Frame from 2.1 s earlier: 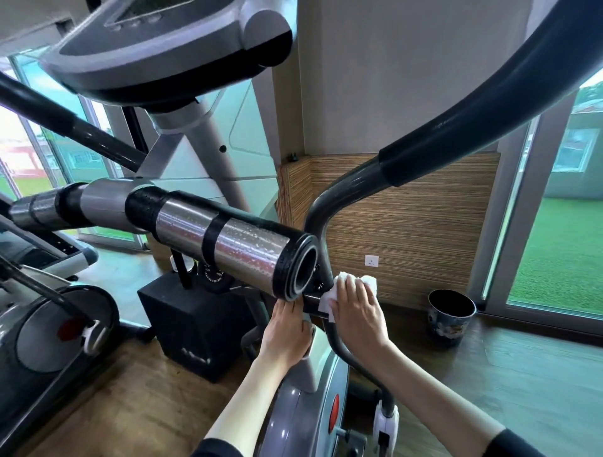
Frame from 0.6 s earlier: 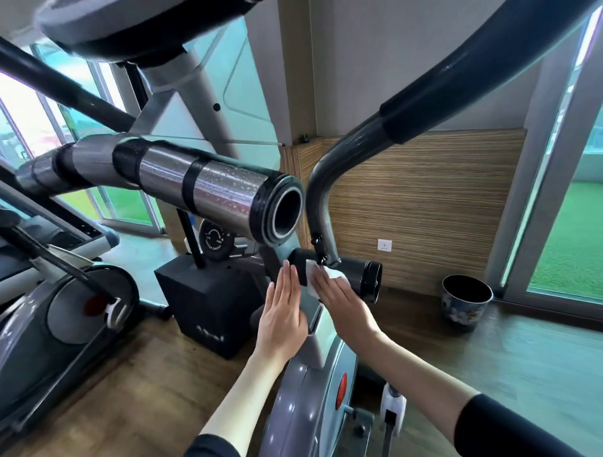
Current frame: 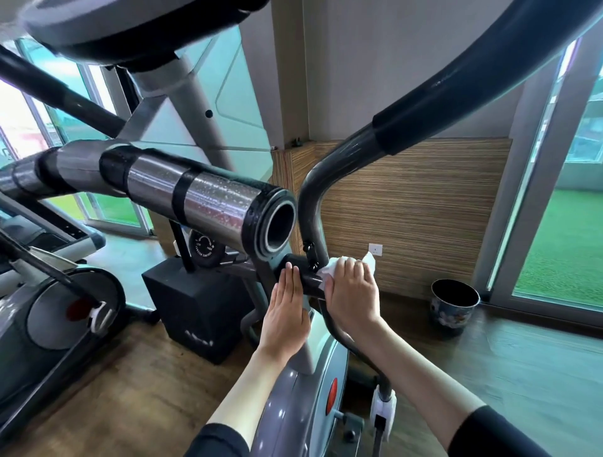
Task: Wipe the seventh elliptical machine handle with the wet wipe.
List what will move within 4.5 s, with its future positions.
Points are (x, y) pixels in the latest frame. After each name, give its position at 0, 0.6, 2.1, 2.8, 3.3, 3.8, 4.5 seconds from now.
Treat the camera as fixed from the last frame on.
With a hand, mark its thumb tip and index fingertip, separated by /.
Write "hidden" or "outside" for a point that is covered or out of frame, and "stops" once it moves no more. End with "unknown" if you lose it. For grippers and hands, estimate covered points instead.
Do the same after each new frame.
white wet wipe: (347, 267) (312, 288) (342, 285) (352, 269) (316, 226) (314, 247) (317, 204)
left hand: (296, 303)/(290, 265) (276, 308)/(269, 266) (295, 309)/(290, 268) (302, 299)/(295, 260) (311, 297)/(298, 264) (310, 297)/(301, 268) (309, 298)/(300, 269)
right hand: (328, 277)/(345, 271) (321, 305)/(305, 275) (342, 302)/(339, 271) (346, 277)/(341, 264) (312, 225)/(317, 207) (312, 245)/(324, 220) (320, 196)/(312, 182)

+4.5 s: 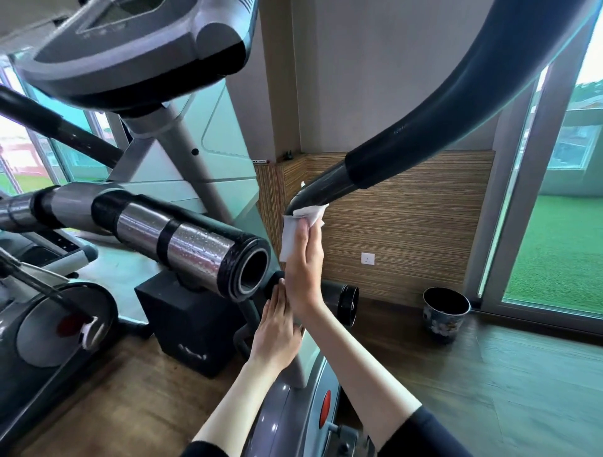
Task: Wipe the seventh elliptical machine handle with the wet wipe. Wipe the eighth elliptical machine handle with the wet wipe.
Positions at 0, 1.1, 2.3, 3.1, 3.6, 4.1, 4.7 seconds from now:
white wet wipe: (300, 229) (317, 306) (325, 304) (404, 305) (551, 296) outside outside
left hand: (297, 315)/(289, 286) (276, 325)/(274, 286) (293, 324)/(289, 284) (346, 343)/(349, 285) (496, 360)/(479, 260) outside outside
right hand: (302, 222)/(296, 207) (330, 325)/(314, 297) (332, 323)/(319, 294) (423, 335)/(411, 287) (595, 342)/(578, 258) outside unknown

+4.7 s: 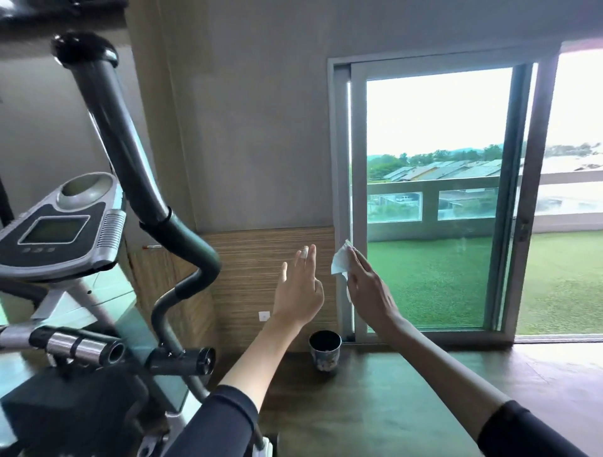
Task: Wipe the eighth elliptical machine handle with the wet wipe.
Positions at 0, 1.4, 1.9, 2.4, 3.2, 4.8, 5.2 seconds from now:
white wet wipe: (341, 261) (289, 197) (253, 177) (211, 149) (178, 124) (89, 50) (103, 55)
left hand: (309, 274)/(309, 240) (280, 201)/(263, 179) (247, 180)/(234, 149) (223, 159)/(205, 118) (224, 146)/(202, 94) unknown
right hand: (351, 271)/(347, 242) (291, 201)/(294, 178) (259, 183)/(258, 161) (208, 160)/(206, 135) (188, 129)/(173, 102) (104, 54)/(72, 37) (109, 54)/(96, 23)

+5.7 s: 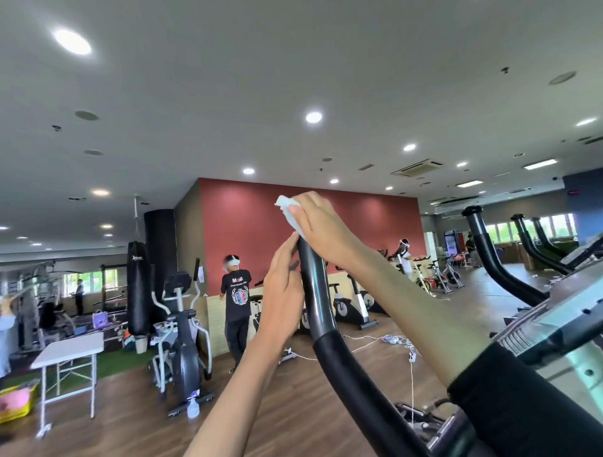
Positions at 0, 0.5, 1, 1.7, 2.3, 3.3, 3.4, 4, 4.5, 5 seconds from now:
white wet wipe: (291, 211) (305, 216) (300, 256) (305, 267) (308, 260) (348, 393) (350, 395) (351, 412) (355, 392) outside
left hand: (290, 273)/(300, 232) (282, 260)/(288, 228) (278, 244)/(291, 232) (283, 239)/(296, 226) (289, 247)/(300, 229) (322, 342)/(316, 312) (323, 338)/(318, 312) (334, 369)/(329, 334) (345, 394)/(340, 358) (406, 444)/(382, 387)
right hand: (294, 206)/(291, 204) (309, 222)/(321, 196) (311, 306)/(303, 265) (312, 283)/(325, 250) (314, 277)/(322, 239) outside/(369, 417) outside/(370, 426) outside/(374, 430) (373, 445)/(353, 436) outside

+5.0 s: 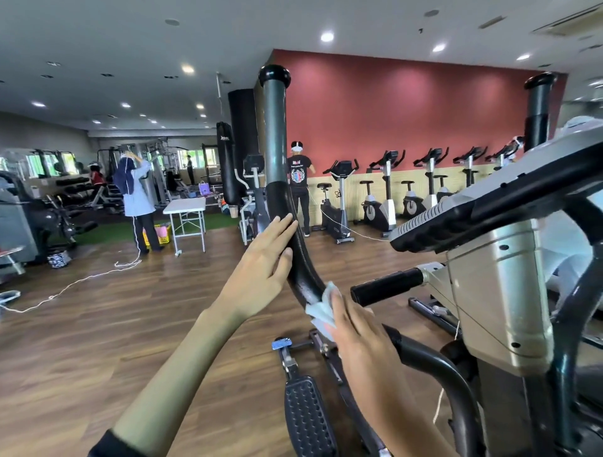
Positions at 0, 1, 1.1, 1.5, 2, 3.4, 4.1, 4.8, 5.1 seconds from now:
white wet wipe: (324, 309) (353, 324) (354, 324) (322, 312) (364, 337) (342, 319) (354, 322) (388, 347) (404, 356)
left hand: (290, 248)/(296, 220) (291, 263)/(295, 229) (293, 263)/(296, 228) (291, 263)/(294, 228) (311, 288)/(310, 247) (317, 302)/(311, 260) (347, 343)/(332, 292) (349, 364)/(342, 308) (364, 368)/(353, 312)
right hand: (339, 348)/(339, 296) (350, 342)/(355, 308) (348, 341)/(355, 306) (321, 310)/(328, 285) (358, 342)/(363, 311) (339, 333)/(345, 303) (341, 342)/(350, 303) (384, 360)/(390, 318) (405, 361)/(407, 330)

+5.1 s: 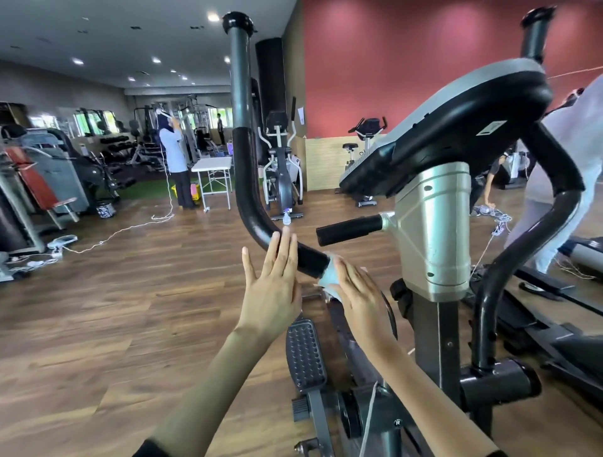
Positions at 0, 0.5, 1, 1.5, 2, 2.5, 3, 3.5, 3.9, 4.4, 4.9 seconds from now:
white wet wipe: (334, 278) (330, 277) (363, 294) (334, 277) (381, 326) (343, 281) (385, 338) (372, 303) (381, 327) (372, 303) (388, 373)
left hand: (289, 278)/(289, 238) (309, 292)/(309, 253) (311, 298)/(310, 256) (314, 304)/(317, 258) (317, 306)/(319, 259) (324, 313)/(330, 266) (338, 317)/(341, 274) (339, 318)/(342, 275) (339, 317)/(343, 275) (338, 320)/(343, 274) (342, 371)/(343, 329)
right hand: (336, 283)/(339, 258) (327, 284)/(333, 258) (363, 299)/(368, 273) (327, 289)/(336, 259) (384, 323)/(387, 299) (341, 291)/(345, 262) (387, 332)/(391, 305) (377, 304)/(377, 277) (383, 325)/(387, 299) (378, 305)/(379, 278) (391, 366)/(398, 341)

